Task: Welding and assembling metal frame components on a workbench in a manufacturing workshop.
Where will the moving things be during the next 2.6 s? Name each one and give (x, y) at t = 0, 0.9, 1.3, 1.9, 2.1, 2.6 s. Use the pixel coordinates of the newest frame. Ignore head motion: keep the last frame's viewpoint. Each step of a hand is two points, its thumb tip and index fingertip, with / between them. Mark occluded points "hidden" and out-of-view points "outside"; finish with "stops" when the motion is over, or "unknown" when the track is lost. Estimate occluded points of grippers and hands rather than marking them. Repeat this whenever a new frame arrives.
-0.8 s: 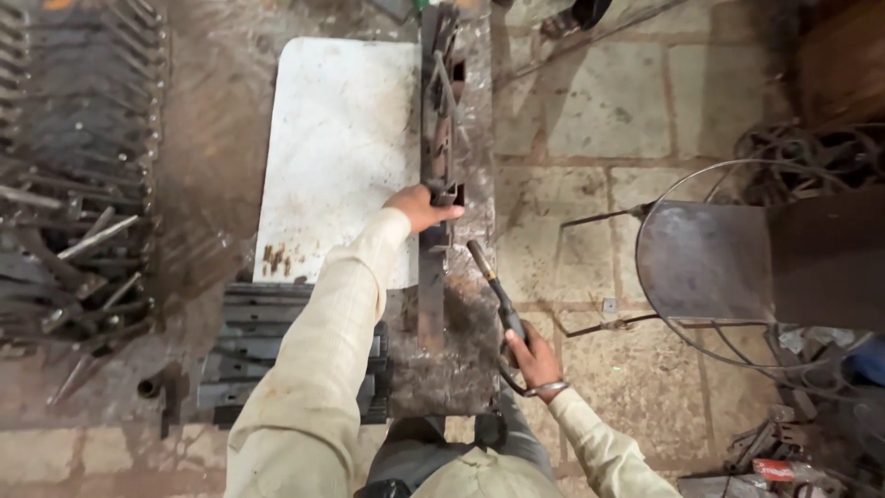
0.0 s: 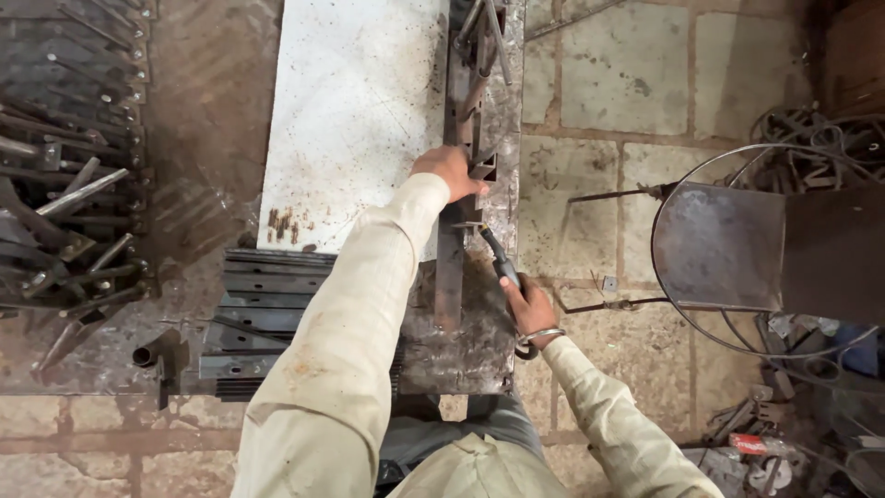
black welding torch: (506, 270) (508, 259) (504, 259) (512, 262) (539, 282) (597, 306)
left hand: (487, 191)/(462, 173) (493, 190)/(465, 173) (488, 191)/(461, 174) (494, 186)/(468, 168) (499, 186)/(472, 169) (424, 211)/(423, 208)
right hand: (504, 280)/(510, 286) (504, 268)/(510, 279) (498, 266)/(507, 290) (507, 271)/(507, 277) (538, 304)/(532, 303) (609, 346)/(589, 340)

